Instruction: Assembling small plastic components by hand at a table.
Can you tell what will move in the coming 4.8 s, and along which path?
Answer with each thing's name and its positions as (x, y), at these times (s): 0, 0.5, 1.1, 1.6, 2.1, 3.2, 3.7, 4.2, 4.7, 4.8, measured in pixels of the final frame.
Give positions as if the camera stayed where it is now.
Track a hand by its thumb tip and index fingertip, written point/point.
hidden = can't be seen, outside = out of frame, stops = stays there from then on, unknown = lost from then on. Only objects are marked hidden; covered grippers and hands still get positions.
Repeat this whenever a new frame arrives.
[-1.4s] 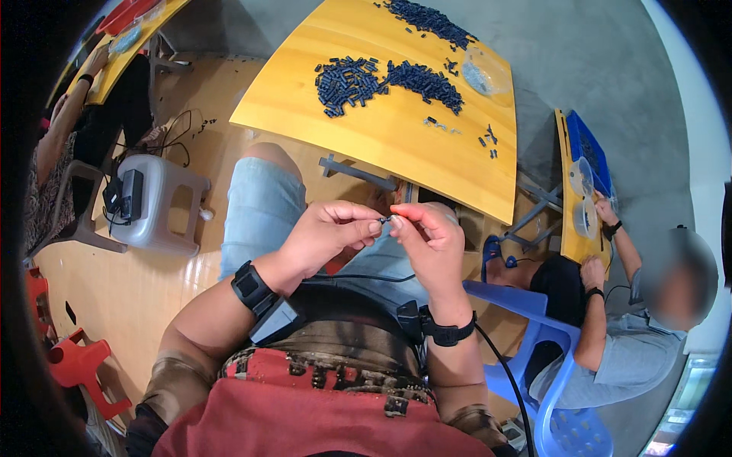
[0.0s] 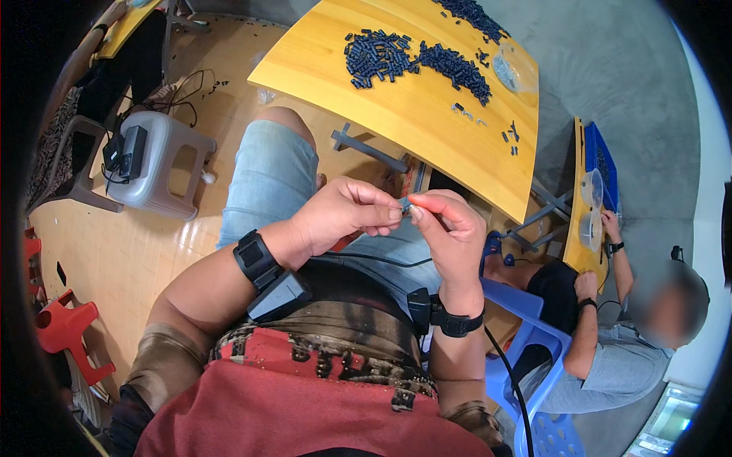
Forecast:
right hand: (412, 214)/(413, 202) (410, 218)/(410, 208) (405, 207)/(405, 198) (403, 209)/(402, 198) (400, 207)/(398, 197) (405, 211)/(404, 199) (398, 219)/(400, 197) (384, 219)/(395, 189) stops

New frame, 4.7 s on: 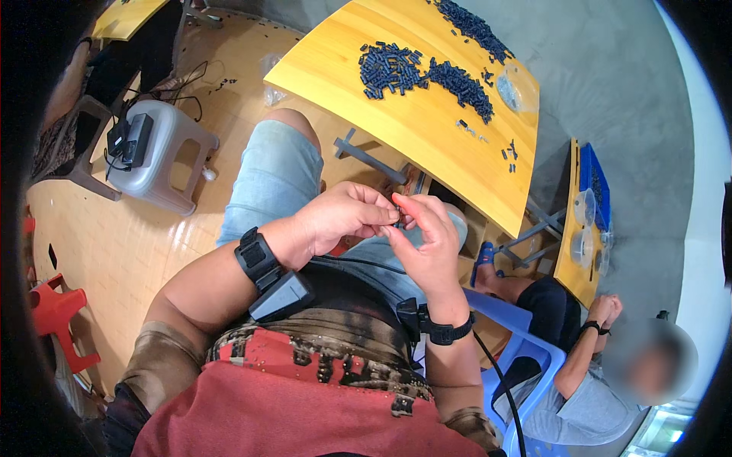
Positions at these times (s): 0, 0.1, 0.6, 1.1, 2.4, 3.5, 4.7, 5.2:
small dark plastic component: (400, 216) (401, 211) (408, 203) (419, 202) (410, 185) (408, 175) (407, 181) (408, 174)
left hand: (393, 215)/(392, 222) (394, 209)/(395, 217) (399, 201)/(406, 207) (409, 200)/(411, 207) (406, 186)/(406, 196) (406, 175)/(409, 186) (403, 181)/(410, 186) (404, 173)/(410, 181)
right hand: (386, 233)/(397, 199) (391, 229)/(401, 198) (399, 215)/(407, 188) (401, 215)/(414, 188) (402, 200)/(414, 178) (408, 187)/(426, 164) (405, 190)/(421, 164) (408, 184)/(421, 163)

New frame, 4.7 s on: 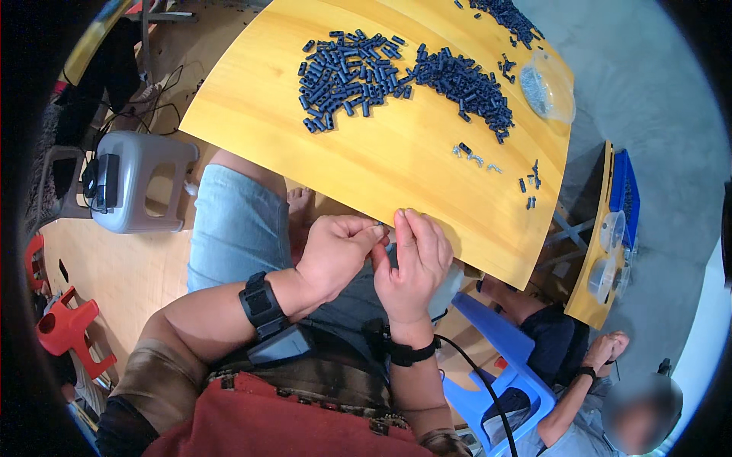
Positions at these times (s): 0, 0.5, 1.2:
small dark plastic component: (383, 230) (384, 221) (382, 247)
left hand: (377, 232)/(388, 236) (378, 220)/(387, 230) (370, 241)/(380, 253)
right hand: (378, 246)/(399, 214) (382, 239)/(399, 213) (372, 264)/(385, 249)

